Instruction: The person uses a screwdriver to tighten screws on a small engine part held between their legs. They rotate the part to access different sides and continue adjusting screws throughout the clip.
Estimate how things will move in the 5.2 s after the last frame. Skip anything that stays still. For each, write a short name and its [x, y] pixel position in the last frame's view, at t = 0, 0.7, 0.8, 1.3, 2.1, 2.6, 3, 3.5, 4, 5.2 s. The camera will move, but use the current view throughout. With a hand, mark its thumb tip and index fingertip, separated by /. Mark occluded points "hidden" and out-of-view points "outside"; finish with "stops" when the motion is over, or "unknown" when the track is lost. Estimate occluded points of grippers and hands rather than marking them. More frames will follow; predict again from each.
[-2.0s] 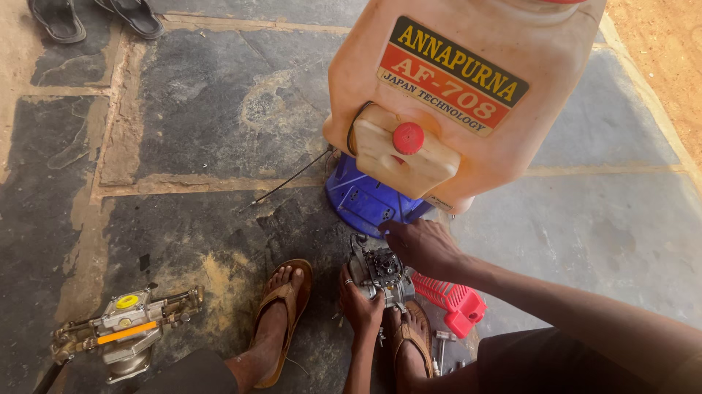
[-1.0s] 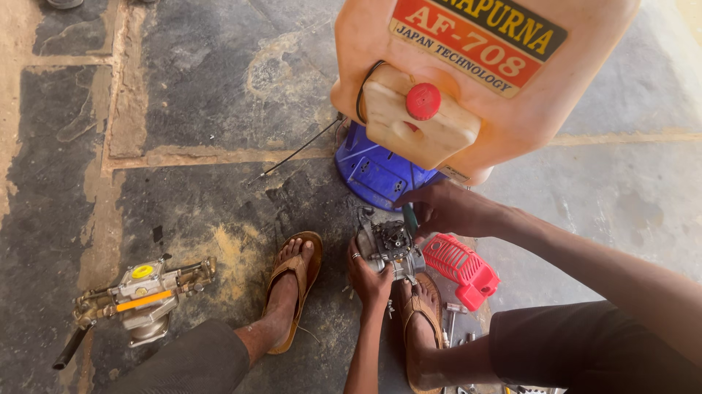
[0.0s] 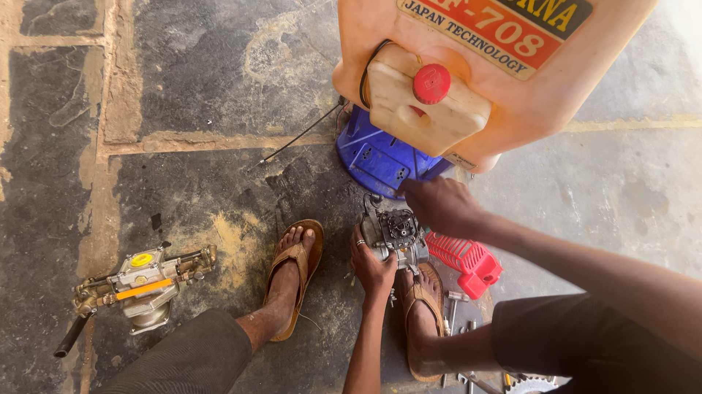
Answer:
right hand: [404, 194]/[399, 190] [403, 209]/[400, 200] [408, 227]/[394, 201] [405, 198]/[400, 197] [407, 213]/[400, 202] [410, 201]/[400, 197] [414, 230]/[400, 197] [432, 233]/[399, 210] [422, 199]/[397, 188] [411, 234]/[386, 208]

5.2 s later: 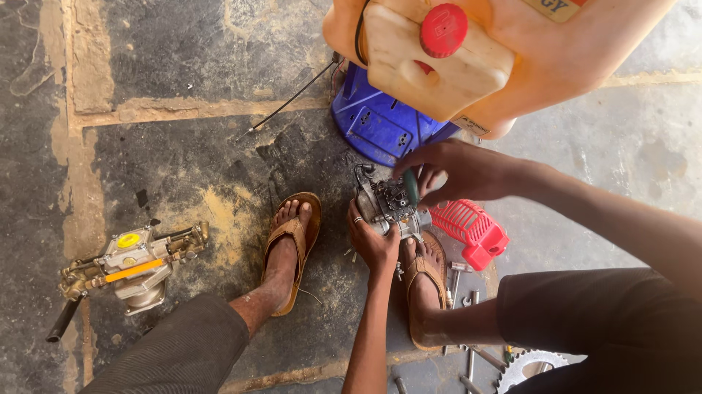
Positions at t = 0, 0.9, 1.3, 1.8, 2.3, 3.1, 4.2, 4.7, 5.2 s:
green-handled screwdriver: [410, 187] [414, 189] [404, 183] [405, 186] [410, 170] [416, 195] [410, 180] [410, 184] [407, 185]
right hand: [414, 206]/[387, 178] [423, 208]/[397, 180] [407, 205]/[384, 175] [411, 205]/[383, 182] [402, 167]/[391, 146] [405, 193]/[392, 183] [410, 197]/[409, 177] [411, 200]/[399, 174] [408, 206]/[388, 180]

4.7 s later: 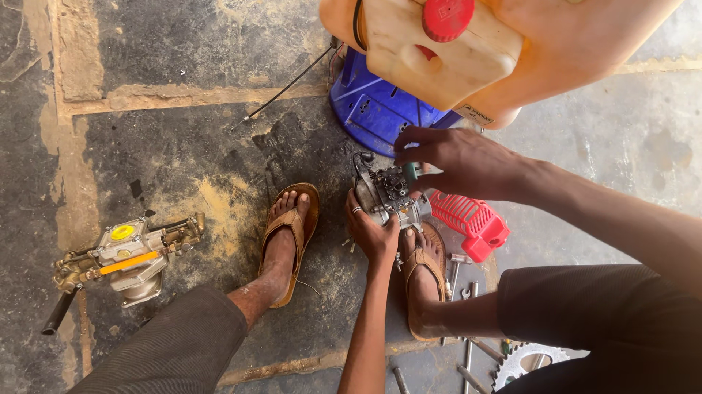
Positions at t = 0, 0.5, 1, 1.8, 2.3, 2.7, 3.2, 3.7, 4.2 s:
right hand: [411, 192]/[399, 165] [408, 198]/[388, 171] [400, 196]/[375, 166] [436, 200]/[397, 173] [402, 180]/[385, 156] [421, 192]/[394, 156] [411, 183]/[396, 165] [410, 163]/[404, 162] [417, 202]/[395, 170]

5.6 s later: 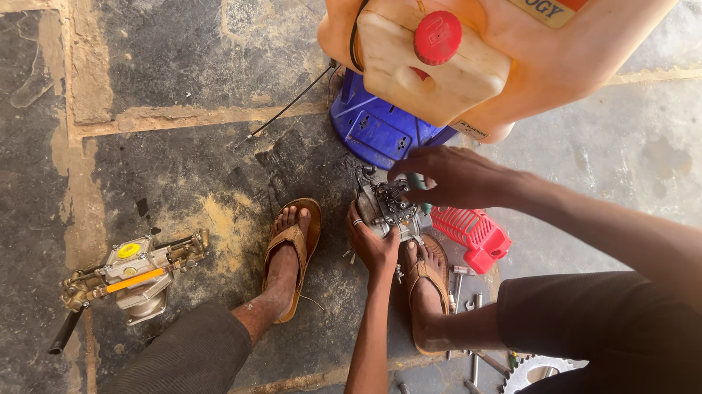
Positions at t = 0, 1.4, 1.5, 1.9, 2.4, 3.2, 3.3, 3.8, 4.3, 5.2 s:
green-handled screwdriver: [417, 187] [419, 186] [426, 184] [434, 190] [415, 183] [423, 190] [428, 189] [414, 188] [399, 186] [427, 193]
right hand: [406, 198]/[391, 180] [429, 205]/[403, 184] [429, 207]/[395, 176] [450, 204]/[397, 180] [411, 200]/[397, 176] [400, 173]/[393, 152] [433, 188]/[397, 183] [414, 180]/[447, 193] [433, 187]/[425, 180] [449, 191]/[403, 186]

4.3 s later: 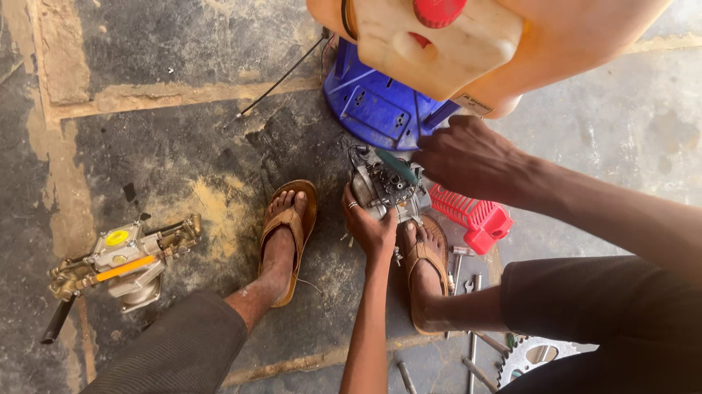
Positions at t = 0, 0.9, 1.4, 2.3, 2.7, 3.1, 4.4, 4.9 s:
green-handled screwdriver: [397, 166] [426, 173] [410, 152] [414, 164] [417, 171] [413, 172] [416, 167] [393, 156]
right hand: [432, 166]/[424, 159] [448, 170]/[401, 166] [399, 157]/[393, 131] [398, 154]/[396, 146] [425, 188]/[401, 154] [400, 160]/[396, 158] [427, 191]/[387, 169] [388, 155]/[427, 164]

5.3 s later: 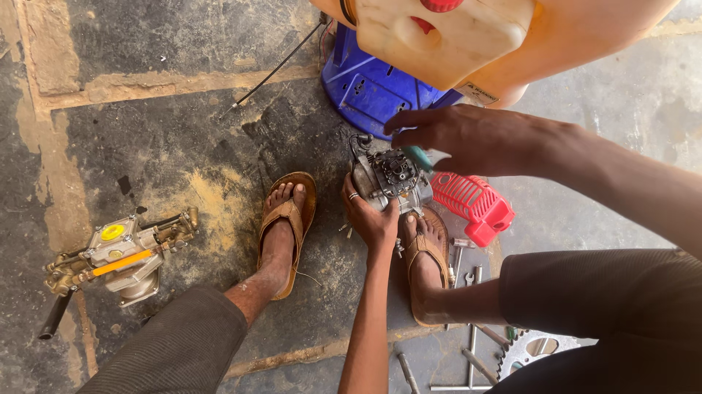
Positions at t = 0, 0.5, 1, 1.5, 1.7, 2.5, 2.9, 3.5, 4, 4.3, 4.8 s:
small metal engine block: [391, 177] [390, 180] [389, 181] [391, 179] [391, 178] [391, 181] [399, 189] [398, 191] [397, 187] [399, 187] [400, 181]
green-handled screwdriver: [419, 158] [413, 165] [396, 146] [421, 165] [421, 169] [399, 160] [395, 160] [398, 144] [410, 146] [409, 144] hidden
left hand: [393, 196]/[347, 173] [393, 195]/[347, 172] [391, 196]/[346, 173] [394, 197]/[347, 173] [395, 197]/[348, 172] [391, 195]/[349, 166] [391, 193]/[359, 155] [389, 189]/[363, 149] stops
right hand: [429, 180]/[381, 143] [397, 140]/[407, 139] [400, 156]/[425, 155] [431, 155]/[392, 148] [435, 154]/[415, 142] [395, 174]/[419, 150] [382, 173]/[375, 176] [379, 155]/[372, 147] [387, 148]/[384, 142] [389, 147]/[390, 139] [424, 144]/[417, 140]

